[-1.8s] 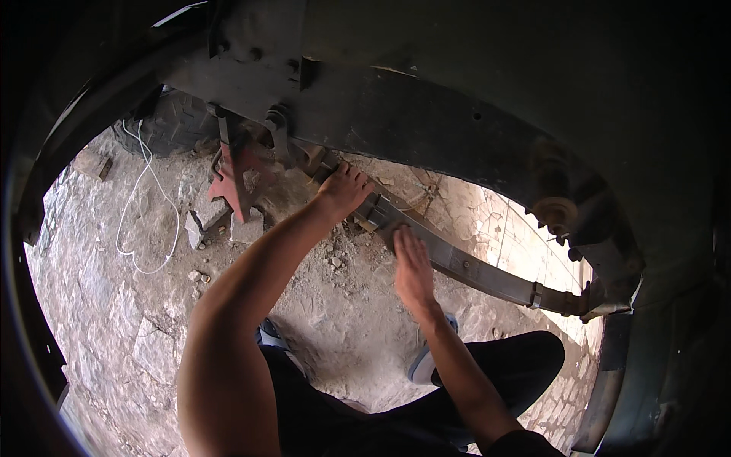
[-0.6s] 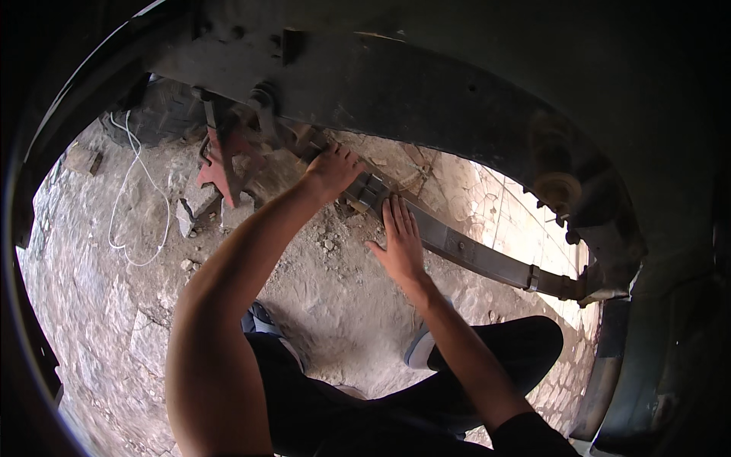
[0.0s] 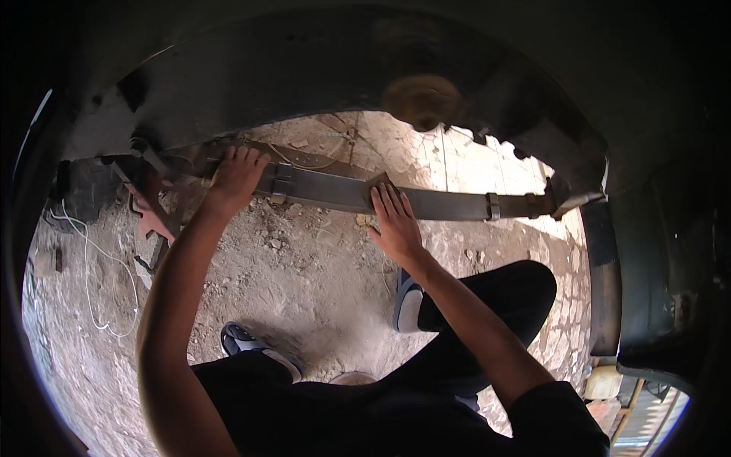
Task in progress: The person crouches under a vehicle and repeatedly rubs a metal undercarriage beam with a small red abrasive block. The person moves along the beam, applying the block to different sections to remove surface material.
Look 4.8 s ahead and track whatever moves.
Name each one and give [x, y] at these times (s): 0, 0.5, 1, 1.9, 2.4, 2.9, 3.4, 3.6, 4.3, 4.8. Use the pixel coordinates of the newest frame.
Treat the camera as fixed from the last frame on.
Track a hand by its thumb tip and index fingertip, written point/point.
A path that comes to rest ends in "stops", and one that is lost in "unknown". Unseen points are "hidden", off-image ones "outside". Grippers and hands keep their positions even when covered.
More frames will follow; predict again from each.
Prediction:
brown sandpaper sheet: [378, 186] [356, 191] [445, 210] [383, 197] [426, 195] [418, 198] [413, 178] [369, 189] [366, 179] [388, 206]
left hand: [248, 191]/[266, 156] [251, 199]/[279, 145] [349, 212]/[385, 174] [366, 219]/[374, 173] [373, 223]/[367, 182] [361, 210]/[342, 180] [313, 143]/[299, 119] [297, 149]/[285, 127] [282, 141]/[256, 138] [323, 137]/[288, 135]
right hand: [368, 228]/[378, 189] [348, 226]/[360, 191] [442, 209]/[460, 183] [398, 221]/[401, 193] [413, 218]/[426, 194] [414, 229]/[421, 197] [395, 207]/[402, 181] [346, 227]/[370, 188] [357, 217]/[365, 187] [404, 214]/[409, 190]

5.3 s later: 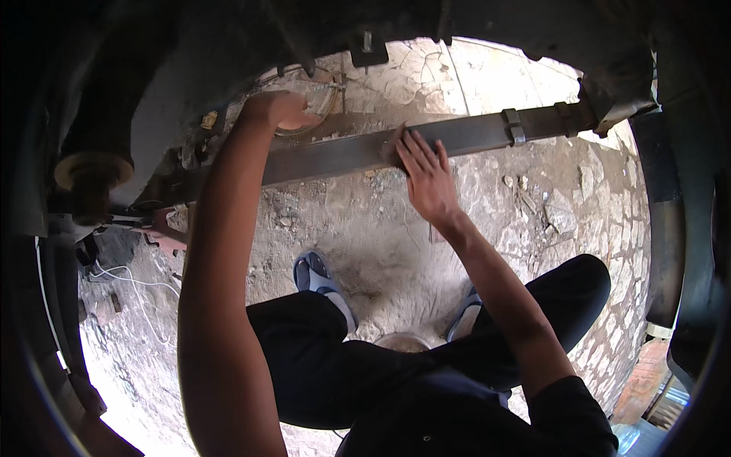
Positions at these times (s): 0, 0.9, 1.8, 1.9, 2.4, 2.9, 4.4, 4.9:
brown sandpaper sheet: [395, 147] [390, 136] [396, 130] [394, 119] [505, 74] [488, 114] [463, 118] [503, 194]
left hand: [316, 123]/[298, 110] [317, 117]/[304, 102] [326, 130]/[318, 114] [337, 127]/[331, 110] [411, 133]/[409, 107] [495, 107]/[482, 91] [426, 232]/[436, 214] [444, 233]/[443, 220]
right hand: [407, 167]/[402, 138] [387, 189]/[402, 135] [388, 172]/[389, 137] [389, 160]/[387, 128] [515, 88]/[512, 61] [505, 100]/[498, 99] [476, 137]/[473, 135] [497, 190]/[492, 183]

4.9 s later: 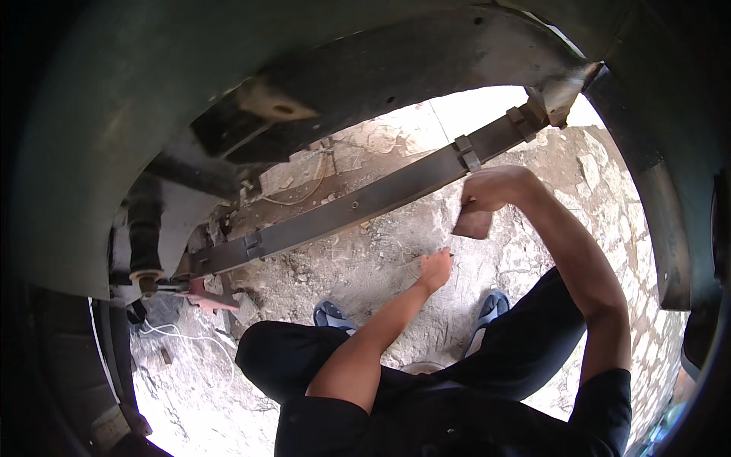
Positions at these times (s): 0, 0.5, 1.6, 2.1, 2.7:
brown sandpaper sheet: [473, 219] [428, 255] [392, 142] [367, 186] [386, 171]
small red abrasive piece: [447, 255] [463, 252] [463, 252] [463, 252] hidden
left hand: [446, 263]/[443, 251] [426, 255]/[450, 227] [323, 171]/[330, 148] [276, 173]/[275, 155] [267, 183]/[263, 164]
right hand: [464, 217]/[462, 211] [445, 227]/[437, 197] [410, 159]/[395, 143] [381, 204]/[374, 186] [371, 229]/[373, 185]

